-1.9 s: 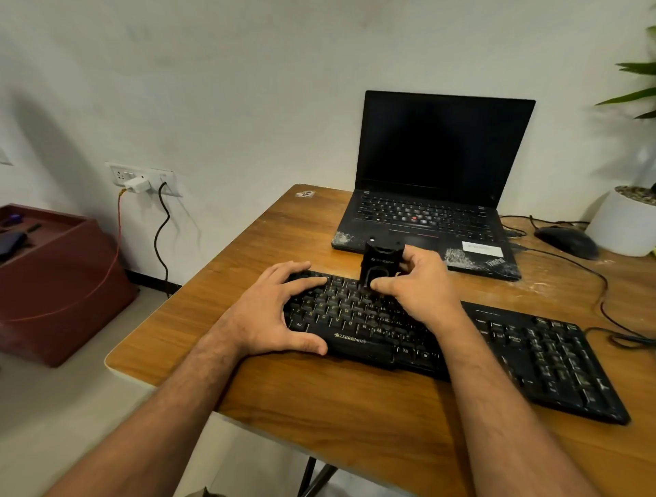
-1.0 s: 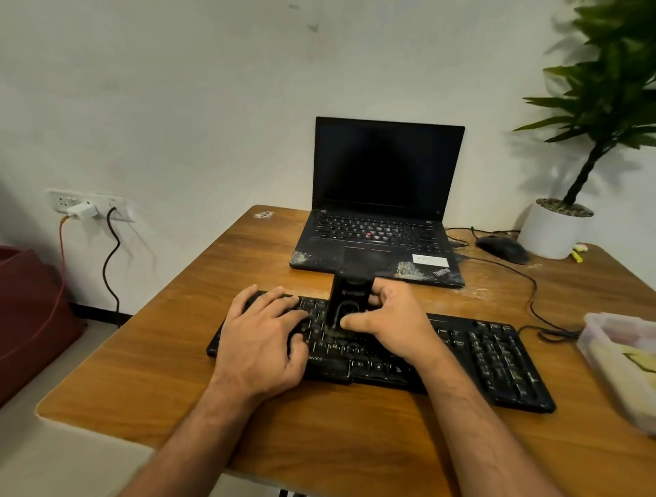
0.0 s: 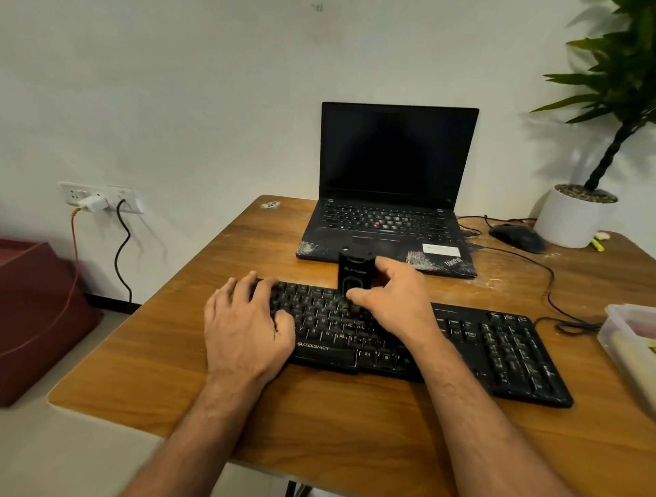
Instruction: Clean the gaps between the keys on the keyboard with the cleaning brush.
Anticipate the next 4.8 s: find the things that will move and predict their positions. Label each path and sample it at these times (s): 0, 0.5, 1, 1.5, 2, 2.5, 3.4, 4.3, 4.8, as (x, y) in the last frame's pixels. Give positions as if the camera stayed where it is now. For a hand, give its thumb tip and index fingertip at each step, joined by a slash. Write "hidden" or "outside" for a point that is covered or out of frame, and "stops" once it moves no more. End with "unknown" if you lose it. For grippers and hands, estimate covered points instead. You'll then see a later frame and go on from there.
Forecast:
black cleaning brush: (356, 275) (349, 291) (368, 308) (351, 313) (372, 277) (356, 285) (361, 268) (367, 301) (378, 304)
left hand: (281, 312)/(274, 282) (322, 343)/(275, 273) (330, 360)/(280, 273) (329, 360)/(280, 273) (323, 330)/(275, 274) (332, 350)/(284, 276) (332, 350)/(294, 283) stops
right hand: (348, 295)/(351, 265) (341, 313)/(344, 289) (360, 337)/(357, 306) (344, 342)/(338, 311) (361, 298)/(367, 269) (350, 308)/(350, 282) (351, 285)/(358, 255) (360, 321)/(362, 285) (373, 326)/(371, 291)

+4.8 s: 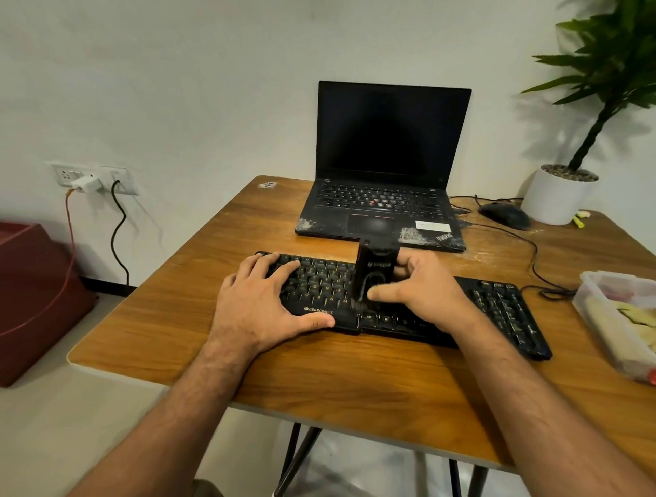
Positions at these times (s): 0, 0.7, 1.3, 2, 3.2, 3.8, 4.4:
black cleaning brush: (375, 271) (389, 258) (394, 250) (413, 240) (415, 250) (380, 264) (380, 287)
right hand: (370, 291)/(369, 259) (377, 279)/(380, 251) (387, 271)/(392, 241) (401, 255)/(409, 231) (404, 273)/(414, 240) (370, 282)/(373, 248) (376, 313)/(376, 281)

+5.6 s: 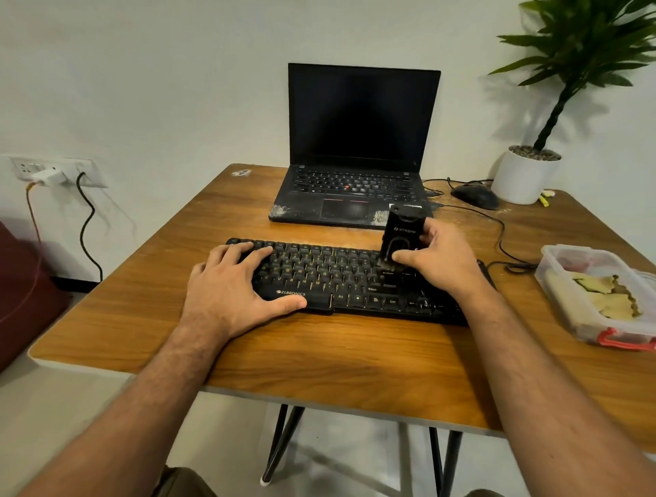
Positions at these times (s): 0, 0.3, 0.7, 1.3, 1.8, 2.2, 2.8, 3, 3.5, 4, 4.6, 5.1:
black cleaning brush: (402, 235) (404, 235) (385, 232) (381, 232) (453, 241) (451, 231) (412, 230) (443, 229) (450, 231) (453, 233) (424, 232) (428, 236)
left hand: (306, 295)/(270, 243) (308, 294)/(278, 245) (306, 293)/(278, 246) (305, 292)/(277, 245) (397, 328)/(391, 229) (405, 316)/(392, 242) (409, 320)/(401, 247) (408, 321)/(397, 247) (406, 321)/(393, 245) (406, 320)/(393, 244) (400, 317)/(391, 242) (394, 318)/(389, 240)
right hand: (390, 257)/(396, 226) (393, 257)/(400, 225) (376, 254)/(380, 225) (372, 250)/(380, 218) (436, 259)/(451, 224) (438, 246)/(451, 216) (409, 247)/(412, 209) (437, 246)/(440, 210) (441, 249)/(446, 213) (441, 250)/(446, 218) (415, 251)/(420, 216) (419, 257)/(421, 223)

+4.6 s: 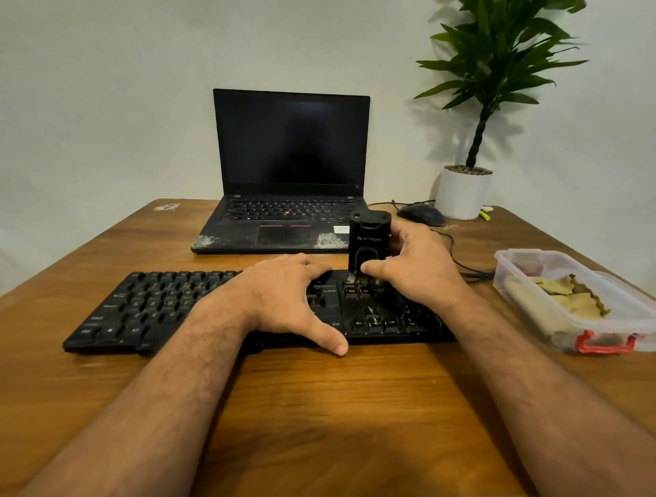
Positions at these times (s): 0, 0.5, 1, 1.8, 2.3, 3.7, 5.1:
black cleaning brush: (369, 244) (374, 248) (373, 255) (365, 271) (374, 270) (403, 236) (413, 228)
left hand: (349, 349)/(334, 262) (342, 351)/(332, 259) (335, 343)/(333, 258) (331, 336)/(326, 258) (332, 336)/(327, 260) (347, 337)/(332, 254) (378, 334)/(356, 253)
right hand: (361, 266)/(362, 227) (366, 273)/(364, 235) (370, 283)/(363, 245) (370, 299)/(355, 262) (379, 300)/(364, 268) (393, 261)/(397, 223) (401, 244)/(414, 214)

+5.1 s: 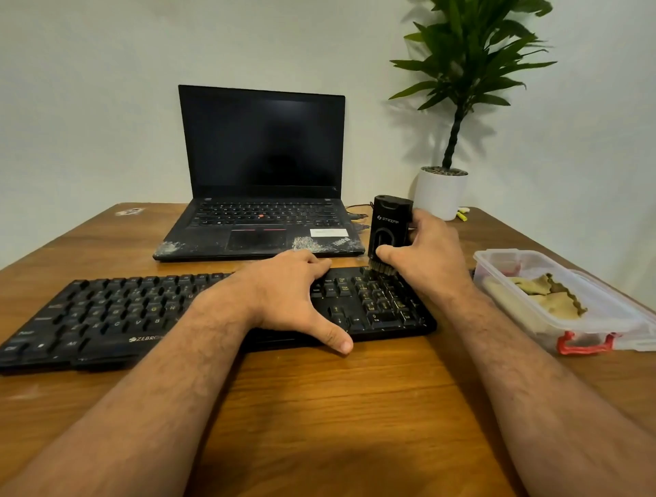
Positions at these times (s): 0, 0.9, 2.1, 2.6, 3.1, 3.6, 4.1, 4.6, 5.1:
black cleaning brush: (391, 231) (381, 236) (383, 241) (405, 239) (411, 245) (378, 247) (364, 251) (393, 253) (412, 249)
right hand: (378, 247)/(391, 215) (372, 256)/(380, 224) (382, 264)/(386, 209) (405, 261)/(406, 211) (415, 268)/(407, 220) (380, 269)/(376, 218) (368, 272)/(364, 223) (396, 276)/(388, 224) (411, 275)/(403, 223)

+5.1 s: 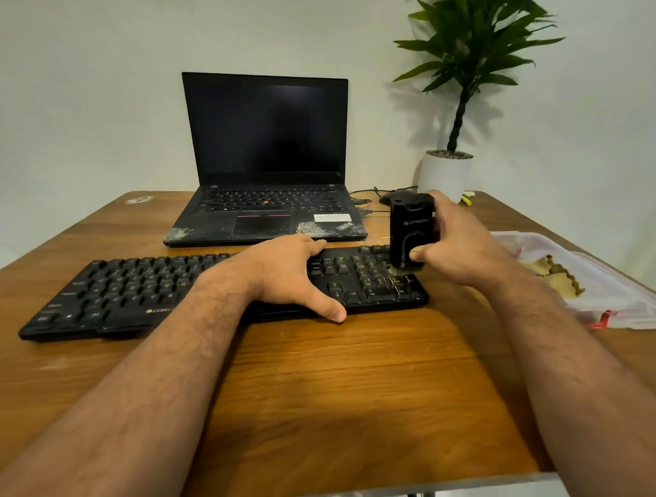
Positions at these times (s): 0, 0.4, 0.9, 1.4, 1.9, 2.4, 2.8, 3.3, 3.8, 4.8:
black cleaning brush: (411, 231) (402, 241) (384, 249) (385, 250) (404, 254) (412, 246) (372, 222) (382, 215) (399, 218) (397, 276)
left hand: (345, 317)/(326, 238) (345, 317)/(325, 239) (344, 318)/(325, 239) (345, 316)/(326, 240) (344, 317)/(324, 240) (345, 316)/(323, 239) (346, 317)/(324, 239) (344, 316)/(326, 239) (333, 321)/(317, 240) (336, 317)/(325, 260)
right hand: (410, 256)/(403, 205) (405, 267)/(395, 214) (384, 273)/(378, 217) (381, 275)/(379, 218) (403, 281)/(396, 219) (405, 271)/(403, 218) (365, 243)/(368, 203) (371, 231)/(381, 199) (389, 239)/(396, 205) (394, 304)/(387, 255)

